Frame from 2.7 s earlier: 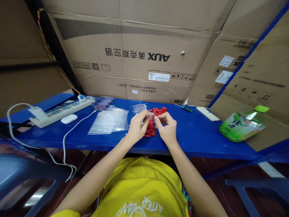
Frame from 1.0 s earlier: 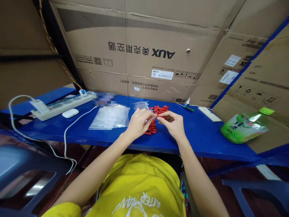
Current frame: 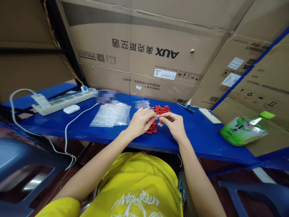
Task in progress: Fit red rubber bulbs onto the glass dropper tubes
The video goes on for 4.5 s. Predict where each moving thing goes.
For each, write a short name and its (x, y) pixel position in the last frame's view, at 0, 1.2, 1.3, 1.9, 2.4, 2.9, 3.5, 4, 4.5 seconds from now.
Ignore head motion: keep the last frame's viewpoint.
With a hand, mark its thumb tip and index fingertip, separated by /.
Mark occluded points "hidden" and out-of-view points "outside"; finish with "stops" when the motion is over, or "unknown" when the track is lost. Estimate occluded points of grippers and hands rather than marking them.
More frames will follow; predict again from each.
left hand: (156, 118)/(157, 119) (159, 117)/(160, 116) (159, 116)/(160, 116) (159, 116)/(159, 115) (159, 117)/(159, 116) (156, 117)/(158, 117) (156, 116)/(159, 113) (157, 119)/(159, 121) (157, 118)/(159, 116)

